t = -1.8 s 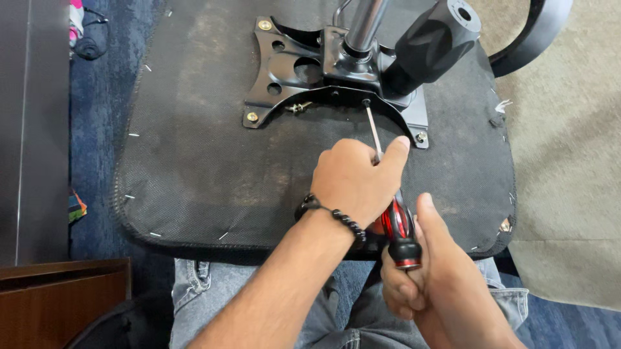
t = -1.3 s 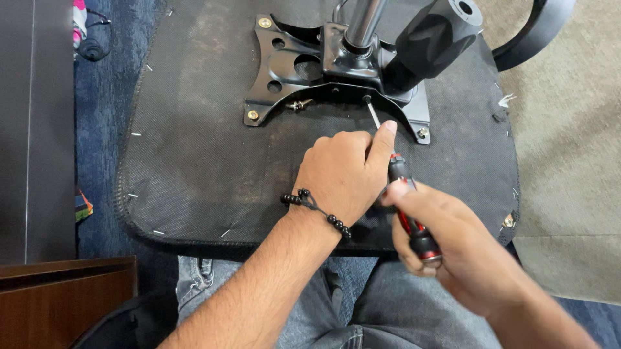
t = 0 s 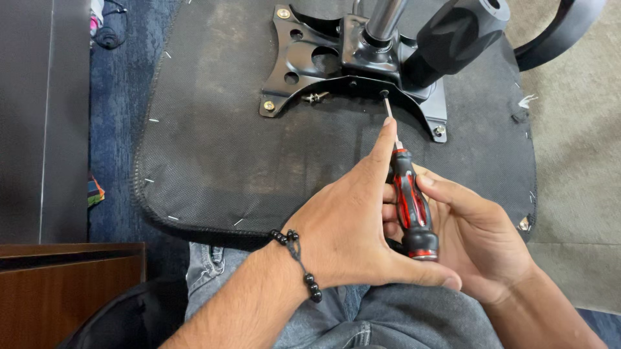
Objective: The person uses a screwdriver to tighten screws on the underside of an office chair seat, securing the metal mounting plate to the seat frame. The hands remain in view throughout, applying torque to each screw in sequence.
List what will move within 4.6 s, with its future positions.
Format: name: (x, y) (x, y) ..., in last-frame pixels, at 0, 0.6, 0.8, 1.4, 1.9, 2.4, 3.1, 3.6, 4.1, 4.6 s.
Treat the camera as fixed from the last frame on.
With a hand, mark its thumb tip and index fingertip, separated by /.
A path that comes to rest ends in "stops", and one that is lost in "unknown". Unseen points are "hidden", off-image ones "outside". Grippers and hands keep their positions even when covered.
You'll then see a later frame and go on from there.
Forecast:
left hand: (450, 285)/(382, 122) (439, 269)/(379, 121) (441, 270)/(380, 122) (440, 271)/(378, 128) (436, 274)/(376, 126) (438, 273)/(386, 140) (456, 244)/(387, 134) (454, 276)/(381, 139) (447, 272)/(382, 139) (447, 274)/(387, 136)
right hand: (424, 176)/(385, 169) (415, 171)/(388, 192) (428, 175)/(391, 199) (429, 170)/(388, 203) (433, 172)/(392, 196) (424, 170)/(390, 194) (427, 182)/(396, 199) (406, 171)/(385, 197) (413, 173)/(399, 202) (413, 171)/(391, 196)

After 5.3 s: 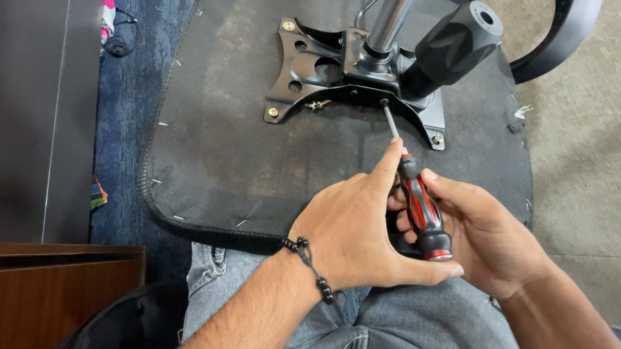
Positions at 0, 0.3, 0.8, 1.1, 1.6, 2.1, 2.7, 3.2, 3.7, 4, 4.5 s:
red and black screwdriver: (415, 189) (417, 195) (410, 195) (412, 192) (425, 179) (423, 186) (422, 183) (423, 174) (425, 185) (494, 189) (545, 172)
left hand: (451, 280)/(390, 143) (451, 278)/(390, 149) (446, 277)/(383, 144) (449, 280)/(384, 145) (453, 266)/(388, 136) (450, 279)/(393, 146) (453, 272)/(394, 143) (447, 258)/(388, 132) (452, 281)/(392, 151) (438, 207)/(403, 154) (464, 146)/(462, 120)
right hand: (436, 178)/(404, 200) (427, 181)/(400, 205) (419, 177)/(391, 208) (437, 186)/(405, 203) (444, 161)/(399, 181) (442, 168)/(405, 193) (449, 177)/(410, 197) (445, 164)/(407, 175) (416, 184)/(401, 201) (500, 218)/(507, 190) (559, 199)/(582, 172)

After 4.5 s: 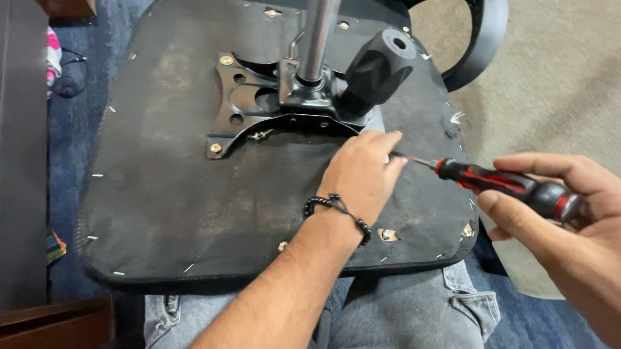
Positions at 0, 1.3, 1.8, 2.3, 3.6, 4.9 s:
red and black screwdriver: (477, 177) (411, 105) (456, 116) (445, 114) (471, 111) (430, 84)
left hand: (404, 158)/(399, 134) (395, 151)/(383, 158) (396, 154)/(388, 152) (401, 147)/(399, 139) (399, 155)/(384, 124) (401, 138)/(393, 143)
right hand: (490, 202)/(510, 174) (473, 71)/(457, 65) (525, 59)/(492, 74) (510, 54)/(485, 85) (570, 52)/(537, 74) (516, 18)/(464, 64)

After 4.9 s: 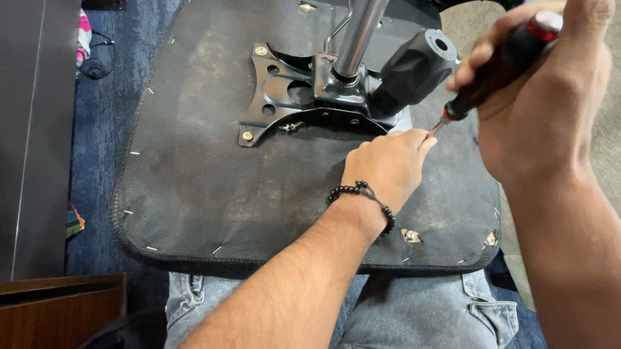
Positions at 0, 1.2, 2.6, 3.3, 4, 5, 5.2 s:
red and black screwdriver: (477, 87) (490, 93) (484, 125) (478, 124) (468, 113) (495, 134) (484, 128)
left hand: (434, 141)/(422, 146) (436, 149)/(424, 145) (449, 146)/(444, 135) (444, 153)/(423, 152) (440, 145)/(414, 146) (439, 154)/(417, 153) (432, 157)/(430, 147)
right hand: (583, 24)/(517, 69) (483, 101)/(478, 102) (533, 56)/(535, 58) (553, 55)/(536, 101) (565, 59)/(509, 106) (611, 80)/(535, 121) (605, 48)/(530, 100)

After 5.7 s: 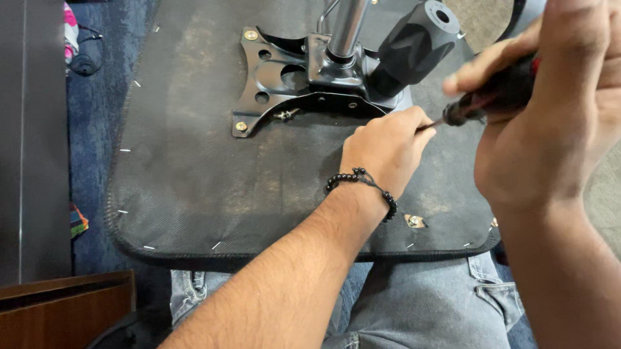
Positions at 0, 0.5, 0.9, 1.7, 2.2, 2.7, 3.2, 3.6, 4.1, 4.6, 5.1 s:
red and black screwdriver: (480, 100) (479, 80) (501, 90) (497, 71) (494, 65) (489, 73) (486, 71) (500, 72) (498, 75) (502, 75) (498, 90)
left hand: (433, 131)/(427, 129) (429, 129)/(435, 116) (437, 128)/(432, 130) (431, 128)/(428, 125) (428, 128)/(424, 127) (427, 129)/(427, 128) (426, 129)/(425, 126) (426, 130)/(426, 126) (444, 123)/(433, 125) (438, 126)/(427, 127) (431, 132)/(426, 128)
right hand: (545, 52)/(503, 92) (551, 47)/(537, 54) (567, 31)/(534, 60) (532, 6)/(528, 32) (574, 34)/(528, 58) (531, 19)/(531, 23) (568, 38)/(546, 26) (586, 13)/(565, 44) (571, 17)/(565, 16) (617, 19)/(571, 37) (537, 20)/(574, 25)

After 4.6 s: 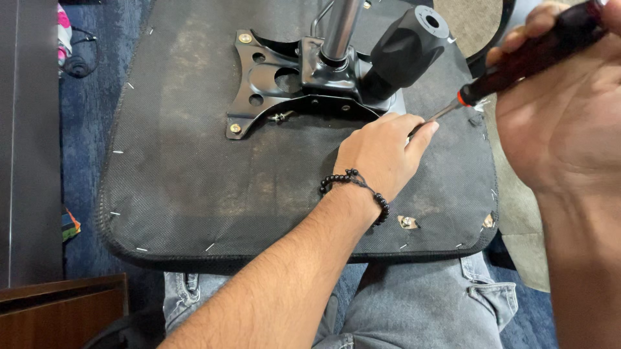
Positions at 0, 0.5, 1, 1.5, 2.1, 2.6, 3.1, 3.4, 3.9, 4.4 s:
red and black screwdriver: (495, 78) (491, 92) (494, 74) (494, 92) (489, 95) (462, 82) (461, 87) (465, 81) (479, 83) (472, 80)
left hand: (433, 128)/(423, 130) (427, 134)/(422, 130) (421, 135)/(418, 131) stops
right hand: (604, 22)/(560, 40) (527, 23)/(563, 28) (596, 38)/(560, 33) (616, 9)/(567, 30) (532, 8)/(556, 20) (558, 37)/(493, 54) (503, 31)/(504, 34) (566, 34)/(506, 37) (557, 27)/(525, 45) (531, 29)/(526, 37)

